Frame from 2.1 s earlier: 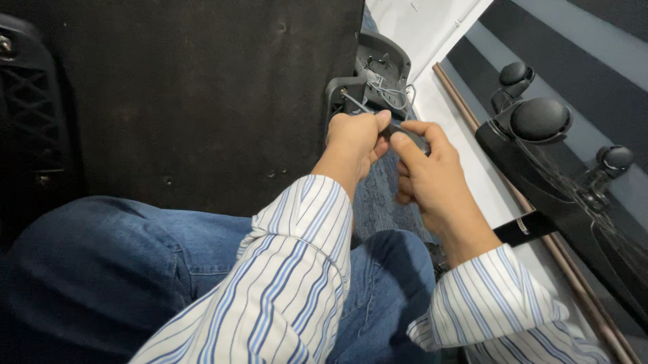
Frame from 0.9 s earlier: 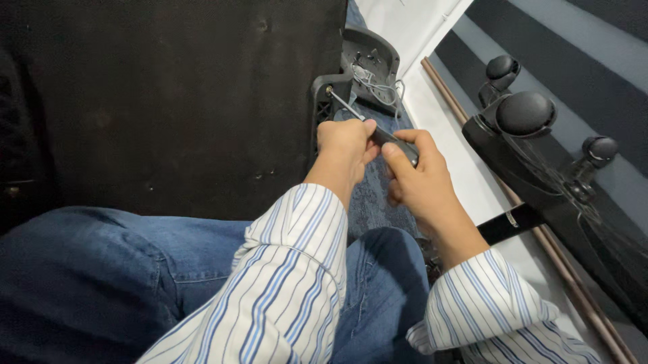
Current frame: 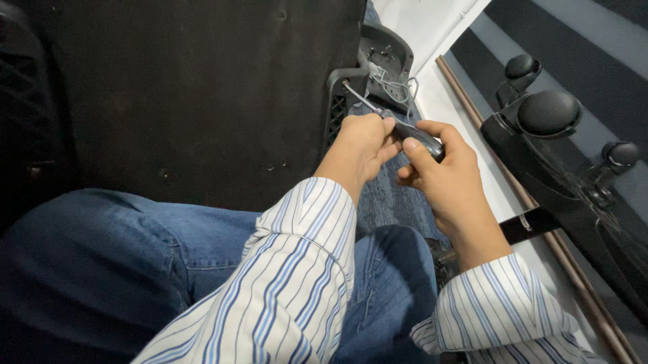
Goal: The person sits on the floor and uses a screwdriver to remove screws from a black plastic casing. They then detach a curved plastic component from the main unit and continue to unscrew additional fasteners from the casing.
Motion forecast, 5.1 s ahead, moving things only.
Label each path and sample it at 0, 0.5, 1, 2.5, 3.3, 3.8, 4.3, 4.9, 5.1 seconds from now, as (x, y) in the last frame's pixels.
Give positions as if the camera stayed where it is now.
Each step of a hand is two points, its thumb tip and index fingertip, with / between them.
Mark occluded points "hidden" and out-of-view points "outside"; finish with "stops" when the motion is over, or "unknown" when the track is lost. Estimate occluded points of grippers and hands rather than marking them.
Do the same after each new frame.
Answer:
black-handled screwdriver: (396, 123) (397, 120) (401, 111) (399, 121) (388, 128) (389, 126) (399, 99) (392, 113) (392, 110)
left hand: (389, 119)/(393, 119) (391, 117)/(397, 118) (395, 104)/(402, 110) (401, 108)/(401, 115) (398, 110)/(386, 128) (396, 103)/(385, 130) (400, 79)/(402, 104) (385, 99)/(393, 112) (371, 96)/(383, 115)
right hand: (407, 142)/(411, 129) (407, 141)/(414, 125) (409, 126)/(418, 99) (404, 139)/(415, 122) (411, 132)/(403, 135) (420, 119)/(403, 140) (415, 88)/(414, 106) (395, 127)/(396, 105) (406, 122)/(408, 115)

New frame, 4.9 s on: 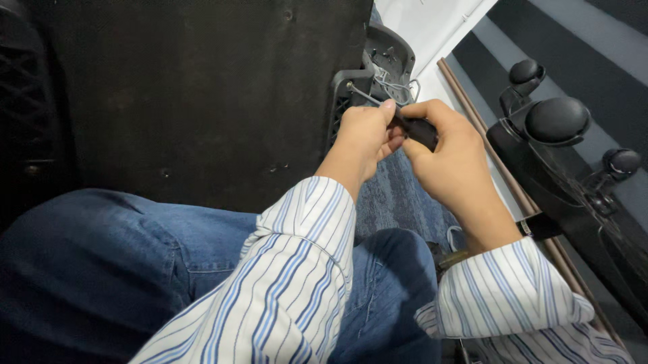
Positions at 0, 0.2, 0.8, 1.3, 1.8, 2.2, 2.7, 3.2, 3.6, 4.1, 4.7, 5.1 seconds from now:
black-handled screwdriver: (398, 116) (399, 113) (405, 109) (401, 111) (397, 119) (393, 121) (397, 119) (397, 120) (390, 115) (394, 121) (396, 113) (388, 126)
left hand: (391, 102)/(398, 114) (376, 99)/(387, 118) (358, 116)/(337, 115) (358, 117)/(337, 113) (364, 91)/(359, 112) (366, 97)/(360, 110) (365, 93)/(362, 105) (364, 93)/(361, 107) (378, 88)/(386, 109) (364, 103)/(341, 105) (363, 83)/(350, 102) (375, 100)/(386, 104)
right hand: (403, 131)/(404, 108) (413, 126)/(414, 119) (429, 118)/(448, 105) (419, 126)/(444, 96) (404, 141)/(432, 112) (404, 139)/(428, 114) (405, 142)/(413, 123) (404, 140)/(412, 128) (392, 140)/(400, 114) (399, 155)/(404, 124) (421, 125)/(434, 110) (411, 132)/(393, 124)

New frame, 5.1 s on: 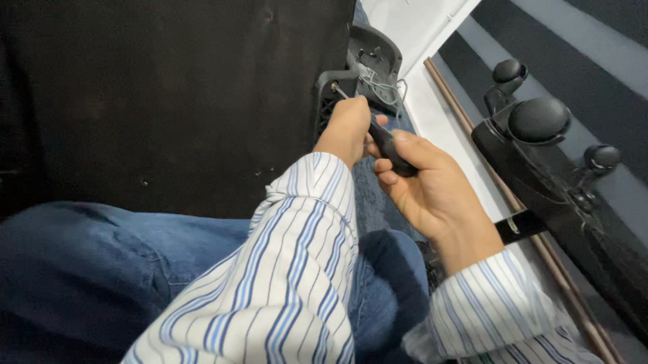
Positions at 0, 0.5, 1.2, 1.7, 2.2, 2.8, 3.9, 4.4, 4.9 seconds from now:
black-handled screwdriver: (375, 127) (376, 125) (384, 118) (385, 182) (350, 256) stops
left hand: (361, 101)/(373, 104) (361, 96)/(373, 116) (345, 123)/(324, 121) (299, 187)/(294, 186) (327, 236)/(333, 251) (331, 199)/(342, 252) (334, 223)/(338, 242) (329, 227)/(329, 236) (334, 221)/(334, 237)
right hand: (398, 134)/(380, 125) (402, 137)/(393, 129) (395, 139)/(399, 117) (404, 197)/(406, 182) (371, 274)/(369, 262) (377, 272)/(368, 269) (375, 259)/(359, 253) (375, 262)/(356, 263) (361, 275)/(354, 261)

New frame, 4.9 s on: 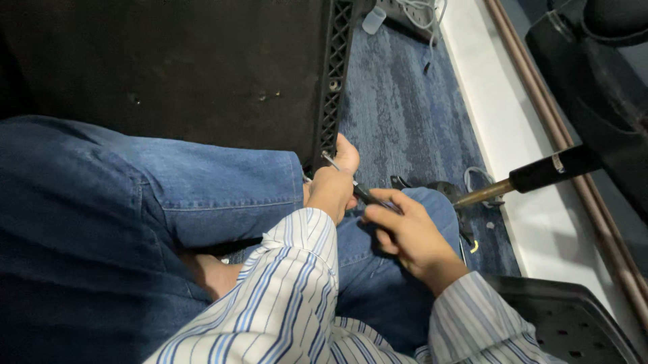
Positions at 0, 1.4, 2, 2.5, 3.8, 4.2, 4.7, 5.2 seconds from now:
left hand: (348, 156)/(349, 174) (348, 158)/(351, 177) (348, 173)/(348, 181) (343, 162)/(349, 176) (336, 142)/(346, 173) (325, 132)/(343, 169) (342, 141)/(349, 181) (344, 140)/(356, 180)
right hand: (373, 210)/(367, 196) (375, 203)/(368, 195) (381, 202)/(373, 193) (372, 193)/(361, 190) (373, 195)/(359, 199) (385, 191)/(368, 188) (377, 203)/(371, 187) (362, 205)/(362, 195)

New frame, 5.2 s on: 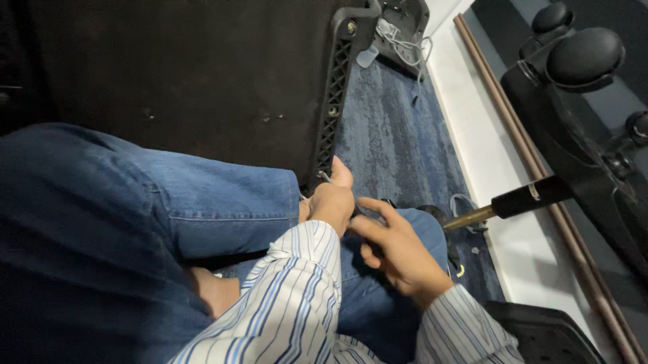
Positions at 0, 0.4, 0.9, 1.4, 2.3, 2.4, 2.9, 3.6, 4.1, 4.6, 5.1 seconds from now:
left hand: (342, 162)/(351, 200) (345, 176)/(352, 200) (346, 200)/(348, 208) (342, 173)/(351, 204) (340, 155)/(343, 200) stops
right hand: (359, 223)/(358, 213) (365, 227)/(364, 213) (358, 237)/(361, 214) (366, 228)/(363, 218) (364, 225)/(362, 211) (386, 209)/(364, 214) (385, 213)/(370, 211) (376, 215)/(361, 215) (370, 218)/(359, 219) (364, 229)/(359, 218) (362, 233)/(358, 219)

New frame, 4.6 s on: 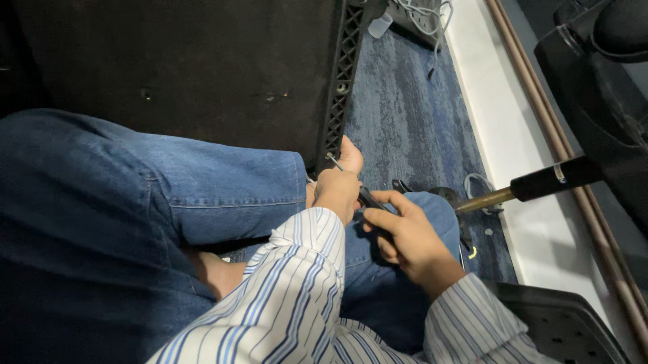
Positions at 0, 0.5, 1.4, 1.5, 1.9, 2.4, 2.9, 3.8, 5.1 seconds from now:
left hand: (346, 135)/(358, 182) (346, 133)/(358, 180) (347, 131)/(360, 178) (346, 131)/(360, 178) (346, 132)/(360, 178) (343, 131)/(356, 178) (345, 152)/(353, 180) (341, 153)/(349, 174) (346, 174)/(348, 178)
right hand: (372, 214)/(366, 202) (370, 218)/(366, 203) (386, 201)/(369, 193) (380, 209)/(371, 189) (389, 195)/(372, 200) (382, 196)/(363, 203) (384, 204)/(368, 197) (386, 204)/(370, 198) (367, 221)/(366, 196)

